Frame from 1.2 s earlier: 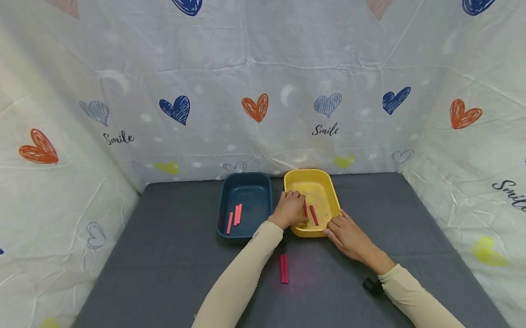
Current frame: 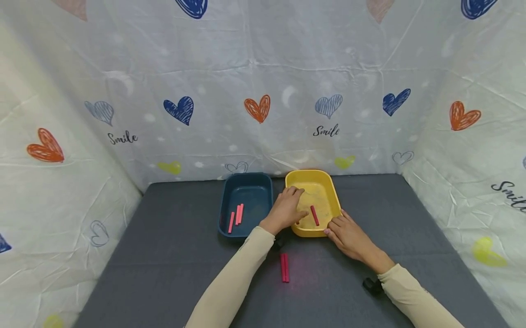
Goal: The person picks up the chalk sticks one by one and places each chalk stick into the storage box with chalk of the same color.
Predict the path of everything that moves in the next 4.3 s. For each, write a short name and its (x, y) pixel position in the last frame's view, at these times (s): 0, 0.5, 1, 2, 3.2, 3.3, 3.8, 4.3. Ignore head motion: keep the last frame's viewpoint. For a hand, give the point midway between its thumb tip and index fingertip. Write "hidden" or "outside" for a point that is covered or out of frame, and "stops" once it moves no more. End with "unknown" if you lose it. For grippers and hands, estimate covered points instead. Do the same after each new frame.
left hand: (290, 200) (287, 201) (286, 209) (276, 235) (269, 260) stops

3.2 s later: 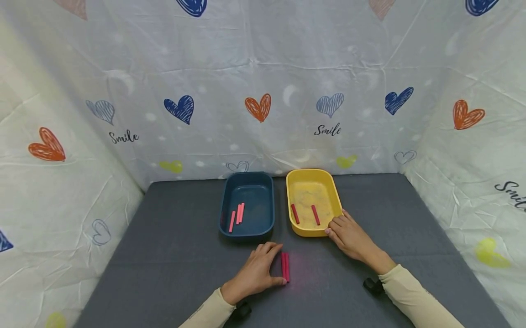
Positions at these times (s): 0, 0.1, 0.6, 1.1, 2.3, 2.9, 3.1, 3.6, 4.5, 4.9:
dark pink chalk stick: (284, 267) (284, 267) (284, 267) (284, 267) (284, 240) (286, 221) (288, 217) (291, 205) (298, 199) (305, 198)
left hand: (269, 260) (269, 260) (269, 263) (269, 264) (269, 239) (272, 220) (273, 215) (276, 204) (283, 198) (289, 199)

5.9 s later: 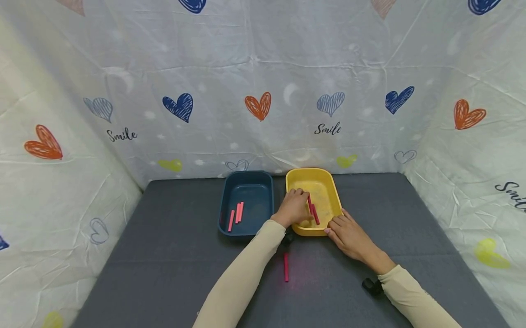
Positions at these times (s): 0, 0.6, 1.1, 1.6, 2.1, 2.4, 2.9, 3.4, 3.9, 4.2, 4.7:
left hand: (295, 204) (295, 208) (295, 206) (294, 203) (291, 203) (289, 205) (283, 213) (282, 224) (274, 240) (272, 250) (271, 258)

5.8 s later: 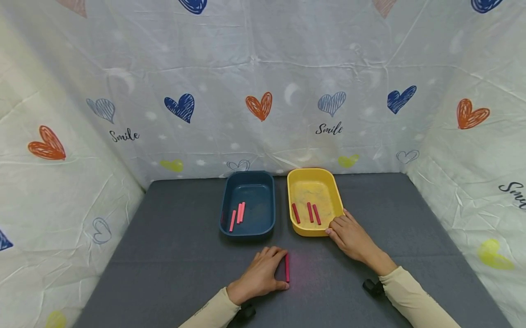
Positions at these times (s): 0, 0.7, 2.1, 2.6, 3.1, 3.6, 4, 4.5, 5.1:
dark pink chalk stick: (288, 267) (287, 266) (290, 226) (295, 212) (301, 204) (303, 200) (310, 198) (314, 199) (314, 203)
left hand: (273, 266) (273, 264) (276, 224) (280, 212) (286, 203) (288, 200) (295, 198) (298, 197) (299, 203)

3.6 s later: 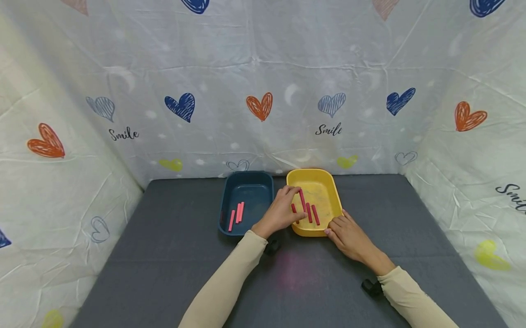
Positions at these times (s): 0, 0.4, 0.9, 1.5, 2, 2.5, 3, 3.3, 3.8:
dark pink chalk stick: (302, 200) (309, 198) (314, 200) (313, 203) (313, 207) (313, 214) stops
left hand: (288, 200) (294, 198) (298, 198) (298, 203) (298, 206) (298, 205) (295, 202) (292, 202) (283, 205)

